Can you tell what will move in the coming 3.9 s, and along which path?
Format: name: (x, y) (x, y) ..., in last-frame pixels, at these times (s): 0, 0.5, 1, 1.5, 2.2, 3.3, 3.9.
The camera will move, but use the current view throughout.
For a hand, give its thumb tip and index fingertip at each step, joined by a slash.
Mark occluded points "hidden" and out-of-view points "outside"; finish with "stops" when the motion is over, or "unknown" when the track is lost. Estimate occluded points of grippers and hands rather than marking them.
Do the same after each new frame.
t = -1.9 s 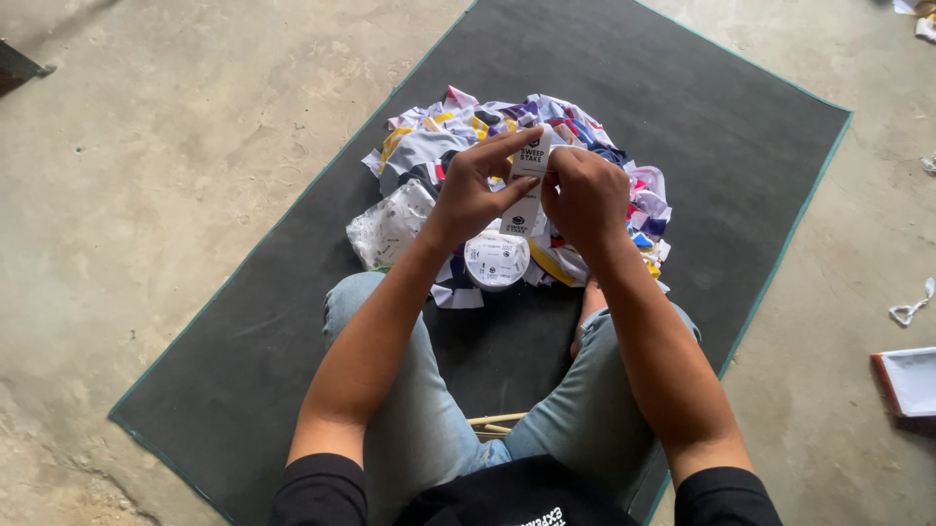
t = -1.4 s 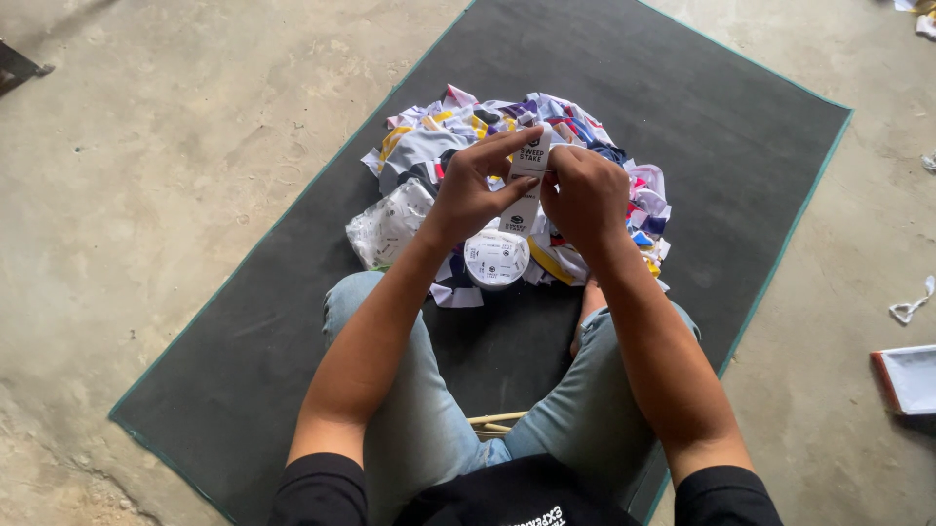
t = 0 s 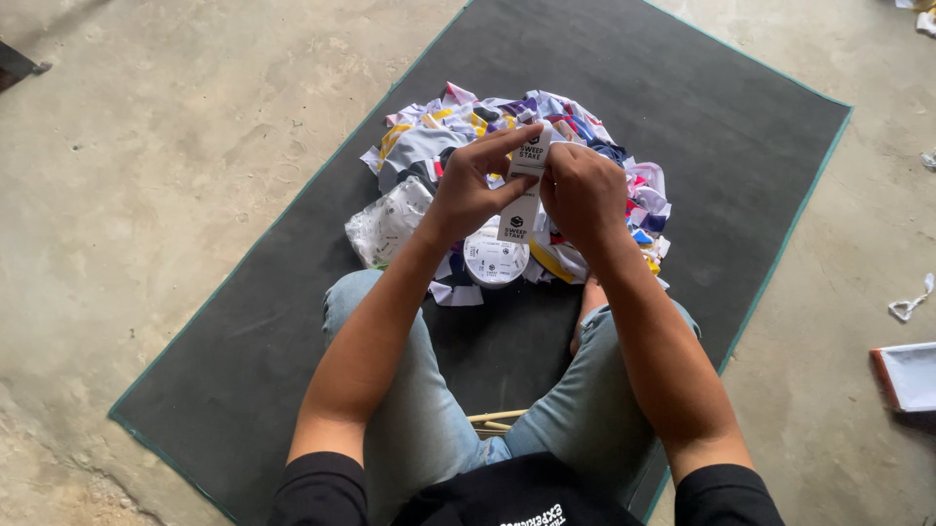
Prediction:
white printed label ribbon: (525, 175) (526, 176) (526, 176) (525, 177) (526, 176) (562, 165) (613, 139)
black thread snips: (543, 177) (544, 167) (544, 170) (544, 168) (545, 169) (618, 115) (648, 98)
left hand: (534, 180)/(538, 118) (533, 181)/(539, 121) (536, 181)/(541, 121) (536, 183)/(540, 118) (534, 183)/(541, 119) (502, 176)/(514, 114) (477, 238)/(475, 237)
right hand: (547, 161)/(557, 169) (548, 160)/(558, 170) (547, 161)/(558, 173) (550, 158)/(557, 170) (548, 159)/(556, 171) (589, 119)/(587, 128) (631, 97)/(627, 106)

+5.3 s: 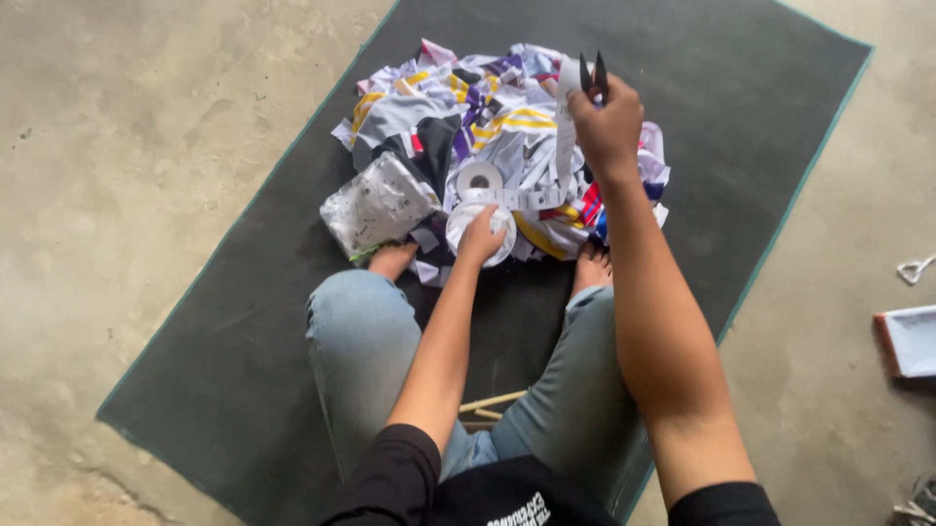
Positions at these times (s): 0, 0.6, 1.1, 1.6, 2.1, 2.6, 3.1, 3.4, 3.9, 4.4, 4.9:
black thread snips: (594, 83) (580, 87) (580, 87) (580, 87) (579, 90) (577, 94) (578, 87) (574, 88) (573, 90) (572, 93) (572, 82)
left hand: (506, 227)/(496, 205) (499, 228)/(499, 199) (502, 235)/(515, 232) (478, 204)/(474, 199) (487, 222)/(479, 217) (480, 229)/(482, 221) (477, 219)/(484, 212) (482, 230)/(474, 227) (502, 249)/(493, 236) (506, 250)/(490, 233) (536, 118)/(537, 105)
right hand: (575, 93)/(581, 105) (563, 97)/(573, 111) (562, 98)/(573, 111) (563, 98)/(572, 112) (562, 100)/(569, 111) (561, 101)/(568, 113) (561, 99)/(570, 110) (557, 99)/(566, 110) (555, 99)/(562, 109) (554, 101)/(562, 111) (558, 99)/(563, 102)

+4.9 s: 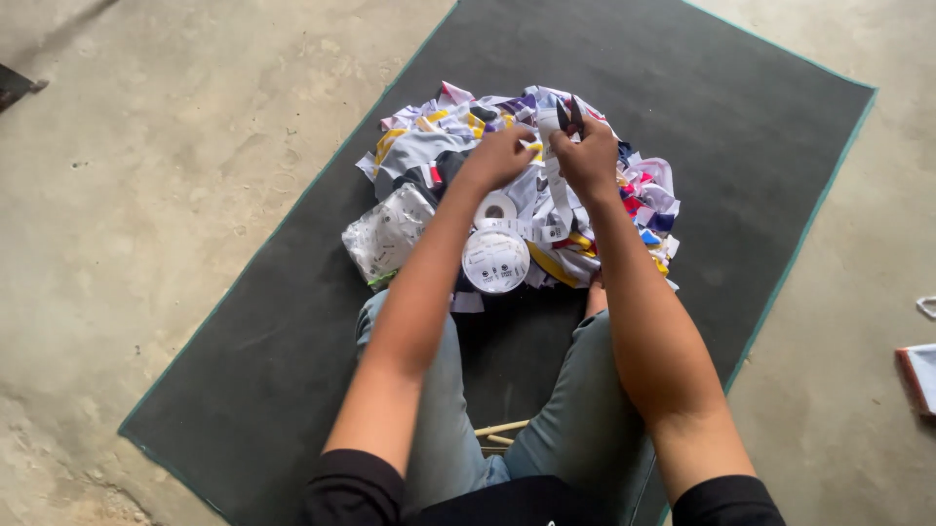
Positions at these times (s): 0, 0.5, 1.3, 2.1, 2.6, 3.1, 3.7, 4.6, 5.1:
white printed label ribbon: (553, 167) (515, 149) (485, 136) (477, 139) (487, 150) (503, 163) (511, 171) stops
black thread snips: (570, 121) (551, 130) (536, 160) (551, 124) (562, 152) (560, 144) (546, 165) stops
left hand: (538, 153)/(539, 141) (498, 126)/(481, 92) (468, 118)/(451, 59) (480, 132)/(482, 92) (496, 161)/(496, 101) (510, 177)/(511, 108) (514, 188)/(519, 118) stops
right hand: (557, 136)/(562, 139) (518, 149)/(524, 149) (502, 176)/(517, 178) (544, 154)/(540, 137) (538, 163)/(558, 171) (541, 153)/(558, 164) (547, 168)/(552, 170) stops

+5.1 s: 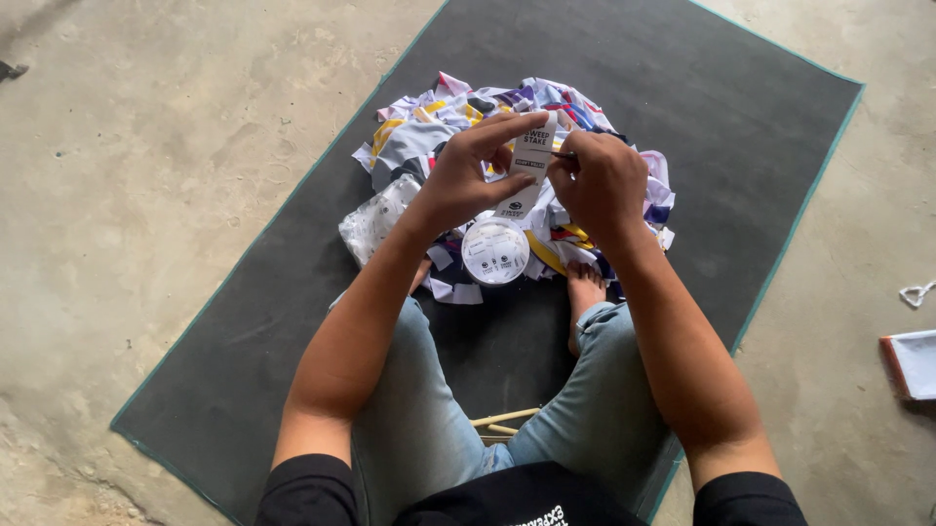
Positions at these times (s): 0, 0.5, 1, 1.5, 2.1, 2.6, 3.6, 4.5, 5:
white printed label ribbon: (531, 164) (531, 163) (530, 163) (531, 163) (531, 162) (532, 162) (533, 164) (526, 159) (461, 189)
black thread snips: (562, 156) (561, 157) (561, 158) (560, 157) (559, 156) (558, 156) (556, 157) (575, 145) (573, 194)
left hand: (533, 179)/(542, 109) (532, 179)/(542, 110) (532, 179)/(542, 110) (533, 180)/(543, 111) (531, 180)/(541, 111) (531, 181)/(541, 110) (531, 184)/(544, 114) (528, 163)/(535, 107) (451, 198)/(443, 171)
right hand: (564, 155)/(566, 162) (564, 158)/(564, 164) (562, 157)/(564, 163) (562, 155)/(563, 160) (564, 155)/(565, 164) (564, 153)/(565, 161) (563, 151)/(564, 161) (543, 166)/(549, 163) (567, 203)/(572, 202)

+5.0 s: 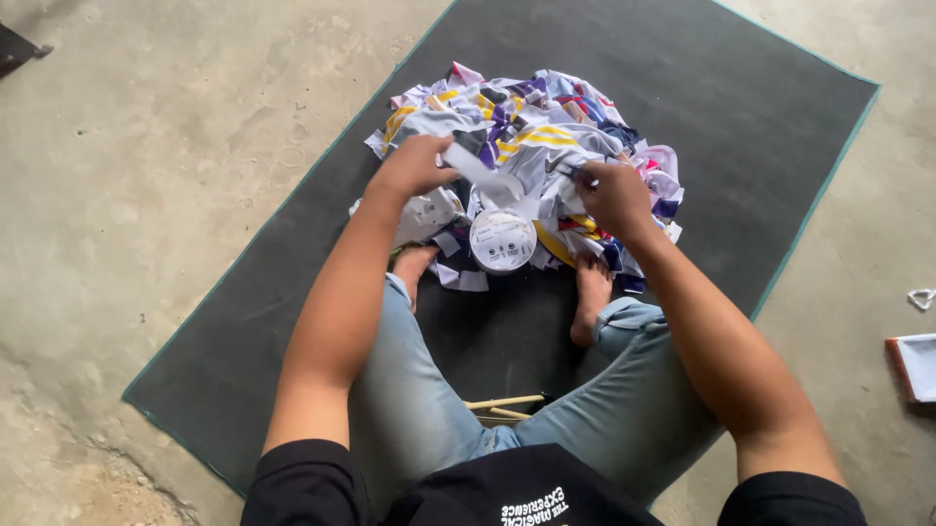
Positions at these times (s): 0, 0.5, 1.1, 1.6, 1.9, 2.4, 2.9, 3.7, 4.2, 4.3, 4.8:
white printed label ribbon: (471, 167) (346, 146) (321, 172) (411, 206) (429, 83) (525, 97) (530, 116) (512, 121) (494, 140) (493, 145) (482, 146)
black thread snips: (581, 175) (539, 278) (506, 238) (522, 168) (512, 112) (560, 93) (588, 78) (571, 97) (543, 128) (540, 128) (531, 125)
left hand: (460, 175)/(454, 149) (341, 165)/(298, 129) (283, 129)/(204, 103) (403, 96)/(362, 51) (447, 73)/(437, 54) (526, 114)/(533, 90) (543, 168)/(552, 140) (488, 109)/(505, 109) (486, 113)/(475, 90) (489, 118)/(469, 79) (489, 124)/(493, 95)
right hand: (575, 184)/(580, 183) (548, 290)/(541, 274) (496, 249)/(496, 237) (512, 183)/(523, 187) (500, 125)/(512, 132) (526, 111)/(534, 85) (533, 100)/(538, 99) (519, 117)/(518, 109) (506, 147)/(507, 142) (504, 152)/(506, 150) (500, 148)/(506, 138)

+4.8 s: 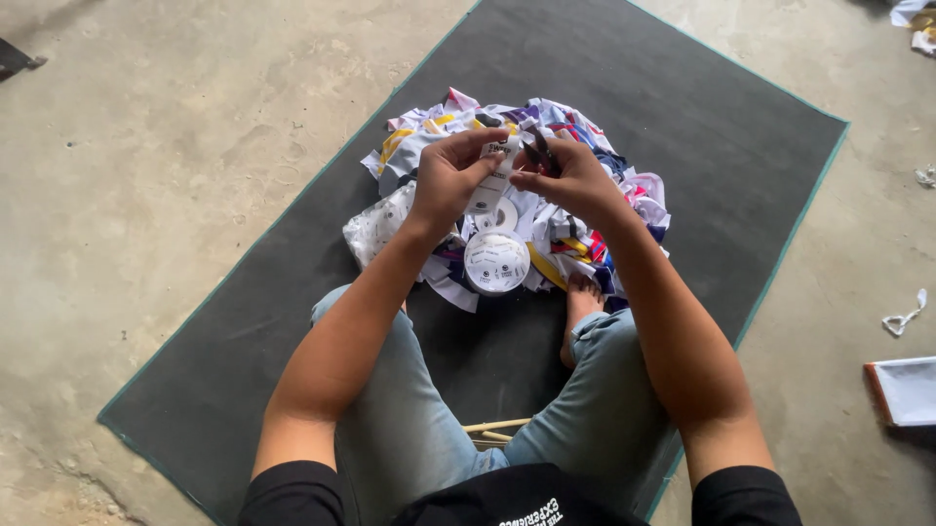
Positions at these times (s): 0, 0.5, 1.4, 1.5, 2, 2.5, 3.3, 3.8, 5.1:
white printed label ribbon: (494, 175) (496, 177) (505, 176) (508, 175) (455, 123) (521, 172) stops
black thread snips: (543, 156) (545, 141) (566, 153) (568, 158) (572, 155) (577, 152) (563, 165) (559, 168) (557, 169)
left hand: (501, 154)/(506, 127) (505, 162)/(505, 121) (510, 168)/(509, 122) (513, 169)/(511, 119) (450, 129)/(436, 91) (522, 181)/(514, 123) stops
right hand: (512, 178)/(517, 168) (558, 115)/(532, 155) (578, 107)/(556, 150) (583, 107)/(559, 150) (597, 107)/(564, 151) (600, 103)/(570, 147) (593, 119)/(566, 144) (591, 121)/(561, 151) (584, 120)/(563, 151)

